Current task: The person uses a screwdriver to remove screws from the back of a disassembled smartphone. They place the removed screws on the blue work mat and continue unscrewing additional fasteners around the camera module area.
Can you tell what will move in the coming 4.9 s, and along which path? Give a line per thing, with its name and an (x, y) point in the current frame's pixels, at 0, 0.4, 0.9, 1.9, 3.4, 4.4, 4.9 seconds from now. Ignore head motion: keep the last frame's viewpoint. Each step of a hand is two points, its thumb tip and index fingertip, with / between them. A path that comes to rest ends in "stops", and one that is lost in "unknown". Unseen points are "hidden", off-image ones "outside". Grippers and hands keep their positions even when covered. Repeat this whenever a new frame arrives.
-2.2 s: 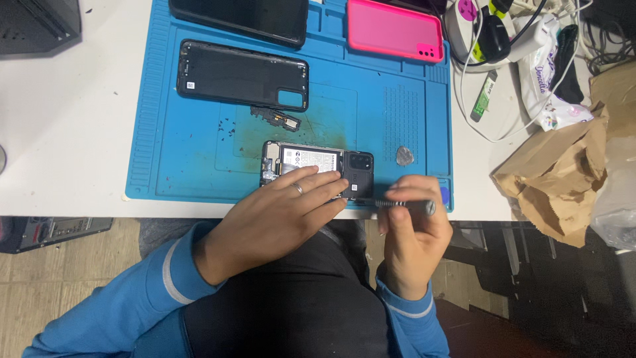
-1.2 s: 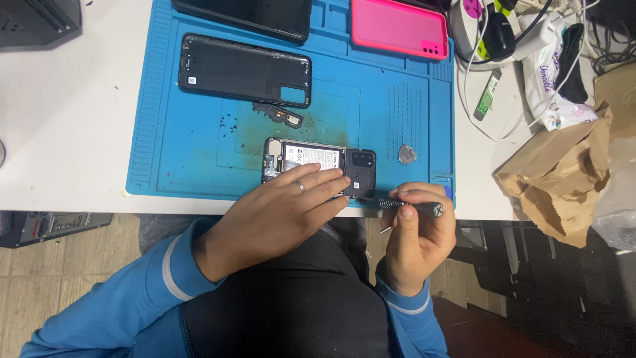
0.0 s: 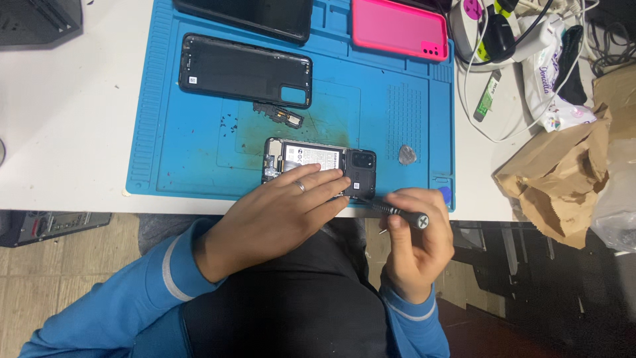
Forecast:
dark precision screwdriver: (395, 211) (399, 201) (430, 200) (419, 194) (418, 188) (413, 181) (418, 182)
right hand: (396, 213)/(391, 203) (403, 207)/(393, 185) (439, 201)/(433, 197) (429, 193)/(424, 191) (412, 186)/(426, 181) (423, 181)/(416, 177) (423, 187)/(432, 163)

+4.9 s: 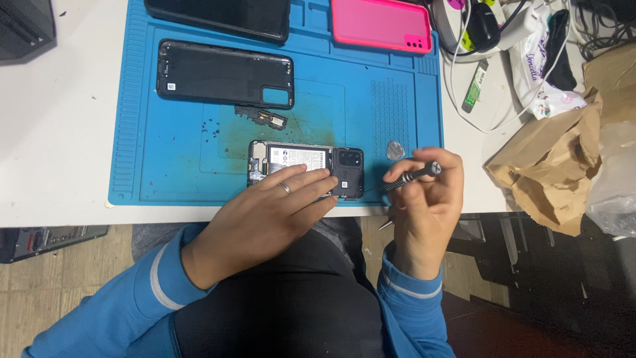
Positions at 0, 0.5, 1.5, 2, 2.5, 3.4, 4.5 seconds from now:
dark precision screwdriver: (405, 179) (408, 180) (412, 183) (390, 201) (401, 193) (415, 169) (407, 168)
left hand: (314, 215)/(335, 200) (315, 215)/(335, 200) (314, 214)/(334, 200) (322, 209)/(322, 201) (206, 126)/(211, 114) (315, 213)/(334, 199) (311, 211)/(333, 197)
right hand: (410, 184)/(419, 159) (404, 176)/(420, 178) (413, 176)/(422, 179) (394, 207)/(400, 195) (406, 192)/(416, 184) (430, 161)/(430, 163) (418, 160)/(418, 161)

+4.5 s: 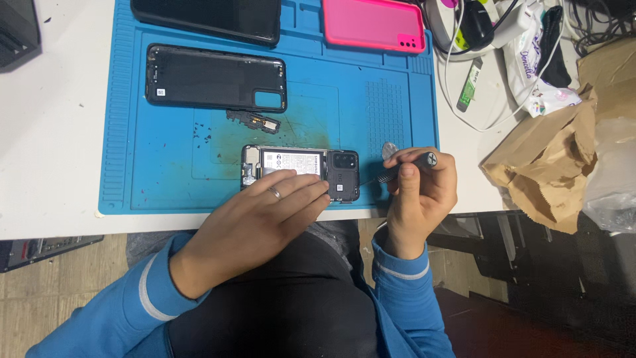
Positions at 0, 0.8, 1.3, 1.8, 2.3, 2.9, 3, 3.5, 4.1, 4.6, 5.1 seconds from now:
right hand: (411, 162)/(411, 163) (401, 171)/(386, 167) (403, 174)/(383, 172) (409, 169)/(387, 159) (397, 174)/(388, 172) (406, 170)/(397, 165) (407, 178)/(407, 158) (398, 168)/(389, 159) (404, 167)/(403, 147) (407, 169)/(406, 151) (406, 172)/(403, 155)

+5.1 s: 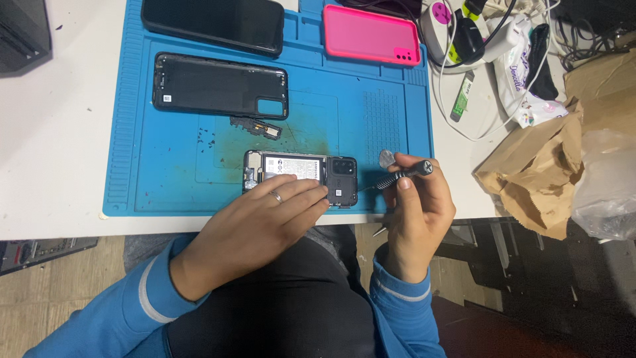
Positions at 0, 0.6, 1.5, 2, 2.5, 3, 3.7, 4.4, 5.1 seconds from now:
right hand: (403, 178)/(400, 162) (403, 179)/(398, 162) (398, 177)/(394, 174) (398, 179)/(393, 178) (399, 178)/(392, 177) (398, 177)/(393, 176) (396, 180)/(390, 179) (409, 170)/(404, 166) (407, 174)/(407, 172)

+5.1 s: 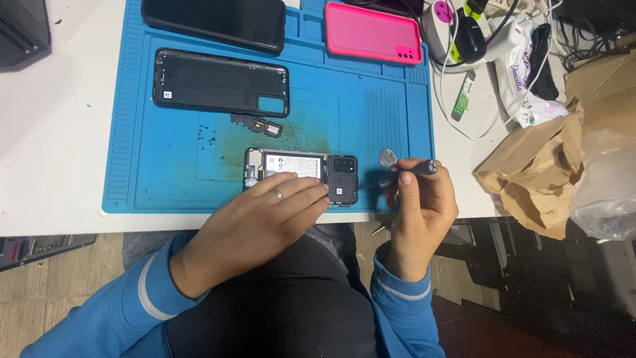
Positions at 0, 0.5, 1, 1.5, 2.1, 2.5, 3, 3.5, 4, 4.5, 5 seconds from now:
dark precision screwdriver: (402, 175) (403, 175) (398, 193) (368, 237) (382, 231) (396, 220) (402, 205) (399, 176) stops
right hand: (408, 174)/(408, 171) (409, 174)/(410, 173) (400, 194)/(398, 187) (364, 248)/(367, 239) (383, 244)/(384, 231) (402, 227)/(400, 217) (409, 207)/(405, 200) (405, 176)/(397, 166) (411, 173)/(394, 170) (389, 181)/(409, 168) (397, 177)/(407, 180)

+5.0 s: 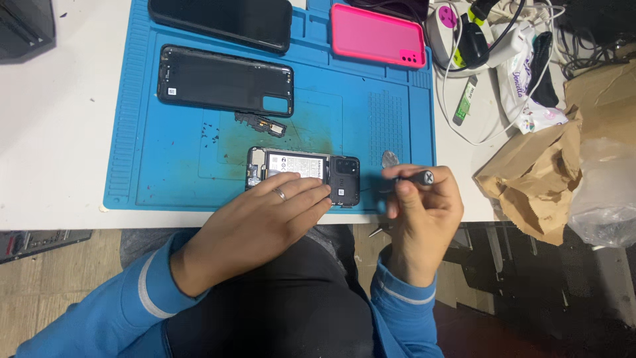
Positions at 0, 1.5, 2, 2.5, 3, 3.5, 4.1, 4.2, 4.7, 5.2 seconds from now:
dark precision screwdriver: (401, 183) (410, 180) (408, 182) (410, 191) (396, 192) (426, 173) (406, 151) (405, 152) (404, 155) (406, 160)
left hand: (304, 217)/(330, 201) (307, 215)/(328, 200) (306, 217)/(330, 201) (315, 209)/(321, 188) (239, 149)/(240, 155) (226, 160)/(223, 143) (264, 194)/(274, 192) stops
right hand: (401, 179)/(410, 183) (402, 179)/(408, 178) (399, 178)/(406, 177) (403, 191)/(413, 185) (389, 194)/(402, 186) (428, 173)/(432, 162) (417, 140)/(408, 151) (416, 141)/(407, 153) (412, 144)/(405, 152) (414, 150)/(407, 159)

